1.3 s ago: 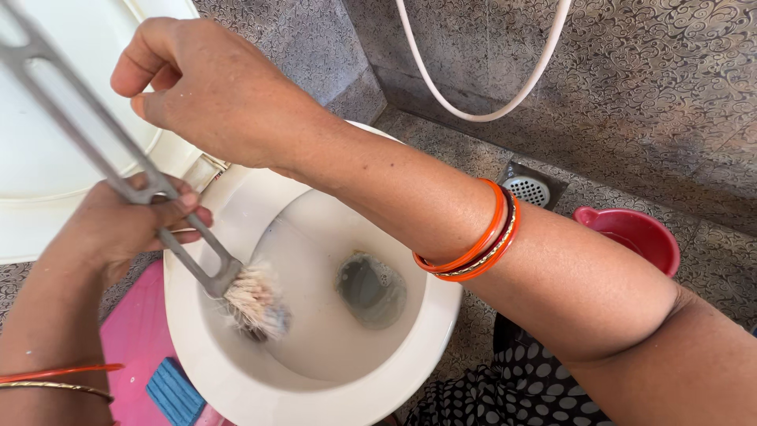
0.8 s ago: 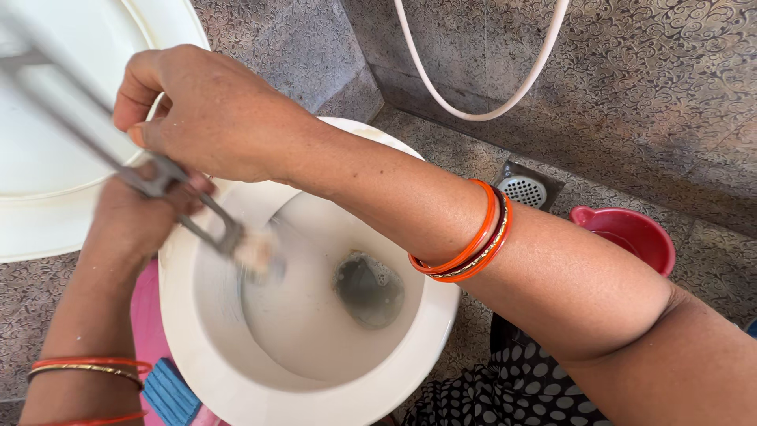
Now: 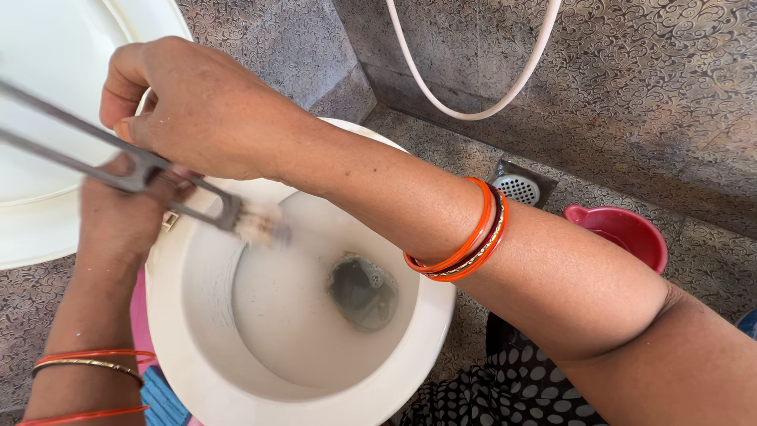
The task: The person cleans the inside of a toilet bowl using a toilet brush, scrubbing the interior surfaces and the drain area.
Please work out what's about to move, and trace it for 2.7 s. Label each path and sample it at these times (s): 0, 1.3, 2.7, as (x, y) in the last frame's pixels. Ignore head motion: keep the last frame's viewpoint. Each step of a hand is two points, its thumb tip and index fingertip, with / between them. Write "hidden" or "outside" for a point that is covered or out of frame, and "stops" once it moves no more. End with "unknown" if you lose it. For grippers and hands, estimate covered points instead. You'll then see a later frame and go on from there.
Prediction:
grey toilet brush: (136, 172) (358, 197) (386, 192)
left hand: (192, 173)/(187, 162) (203, 276)/(207, 257) (201, 269)/(204, 250)
right hand: (146, 134)/(134, 125) (323, 243)/(343, 216) (336, 207)/(375, 192)

